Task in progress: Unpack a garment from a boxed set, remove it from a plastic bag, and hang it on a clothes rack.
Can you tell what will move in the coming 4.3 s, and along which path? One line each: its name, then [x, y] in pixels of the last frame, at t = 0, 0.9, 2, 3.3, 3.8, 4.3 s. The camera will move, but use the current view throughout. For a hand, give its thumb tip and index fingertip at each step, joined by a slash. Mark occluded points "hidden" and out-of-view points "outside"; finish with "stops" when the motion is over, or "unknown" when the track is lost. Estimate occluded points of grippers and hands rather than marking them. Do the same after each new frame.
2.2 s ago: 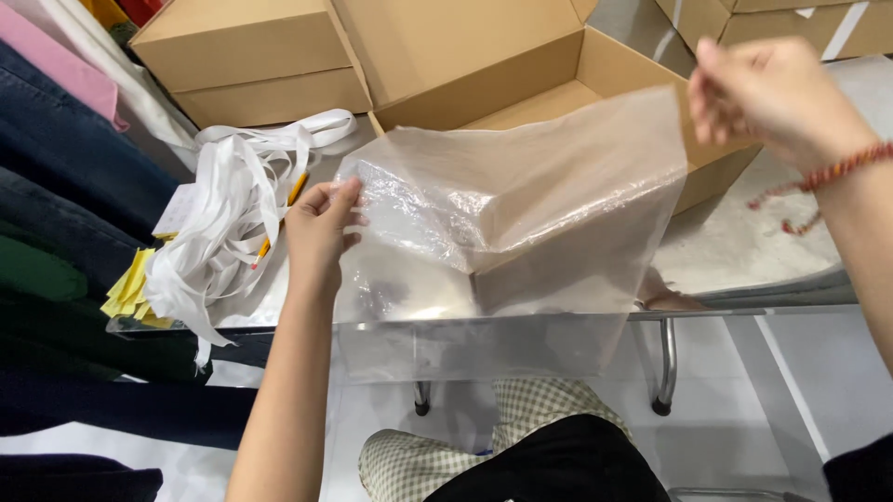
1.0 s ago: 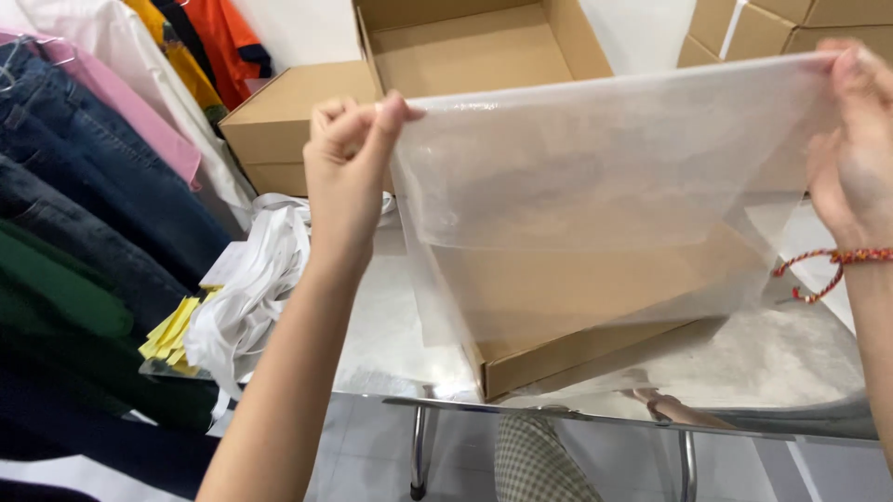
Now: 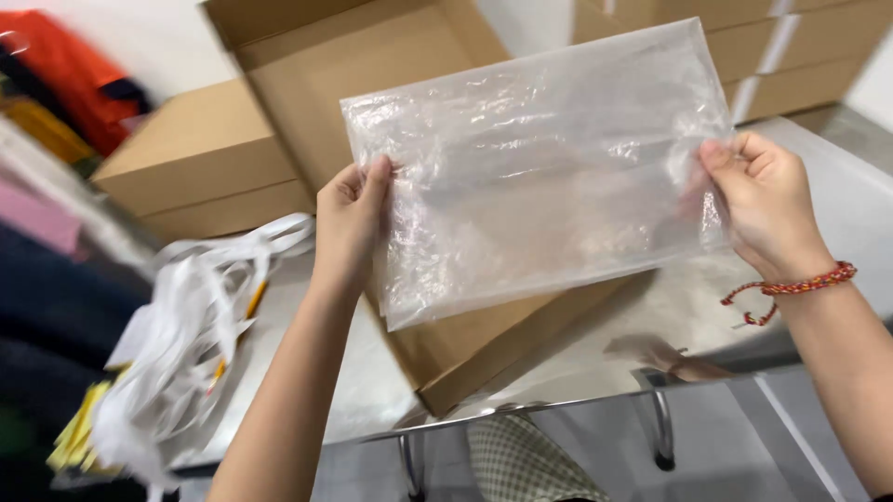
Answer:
clear plastic bag: [539, 174] [833, 204] [660, 165] stops
plain cardboard box with hinged lid: [467, 272] [467, 272] [467, 272] [398, 219] [377, 219] [399, 223]
left hand: [382, 162]/[397, 181] [686, 247]/[682, 230] [656, 173]/[655, 171] [277, 163]/[270, 134] [271, 218]/[253, 158] [293, 265]/[278, 215]
right hand: [712, 150]/[705, 159] outside [702, 229]/[711, 197] [584, 271]/[566, 172] [562, 167]/[580, 83] [610, 48]/[602, 20]

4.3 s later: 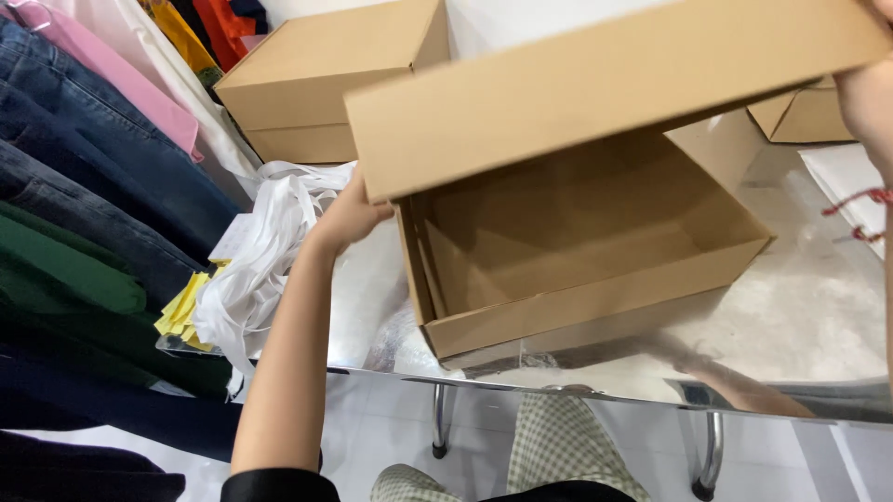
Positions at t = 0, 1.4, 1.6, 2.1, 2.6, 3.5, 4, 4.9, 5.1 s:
plain cardboard box with hinged lid: [579, 202] [635, 149] [675, 62] [663, 67] [623, 71] [626, 74] [631, 72] [627, 86] [631, 89]
left hand: [394, 211]/[389, 158] [304, 243]/[369, 180] [284, 117]/[361, 43] outside [408, 19]/outside [407, 28]/outside [428, 21]/outside [424, 49]/outside [420, 48]/outside
right hand: [834, 35]/outside outside outside outside outside outside outside outside/[874, 6] outside

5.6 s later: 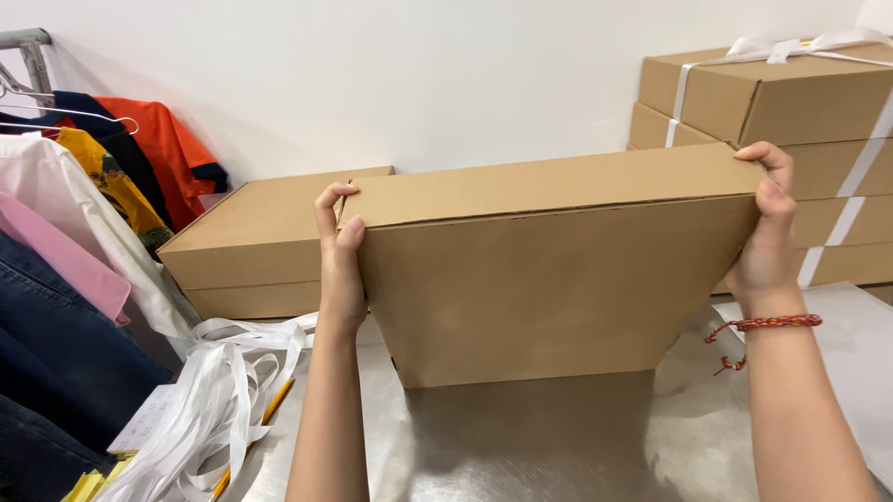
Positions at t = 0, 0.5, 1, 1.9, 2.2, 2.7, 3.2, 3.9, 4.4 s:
plain cardboard box with hinged lid: [551, 265] [541, 265] [350, 170] [239, 194] [257, 200] stops
cardboard box tied with white ribbon: [779, 91] [779, 91] [779, 91] [779, 91] [779, 91] [779, 91] [779, 91] [779, 91] [689, 67]
left hand: [357, 226]/[357, 188] [343, 246]/[325, 173] [164, 223]/[24, 219] [289, 272]/[263, 225] [294, 275]/[258, 226] [468, 343]/[450, 310] [474, 352]/[466, 331] [550, 242]/[543, 231] [604, 198]/[604, 191]
right hand: [763, 189]/[742, 158] [687, 279]/[696, 241] [478, 184]/[512, 82] [323, 224]/[306, 194] [327, 235]/[299, 201] [527, 351]/[537, 324] [547, 355]/[551, 333] [735, 189]/[743, 126] [734, 134]/[754, 51]

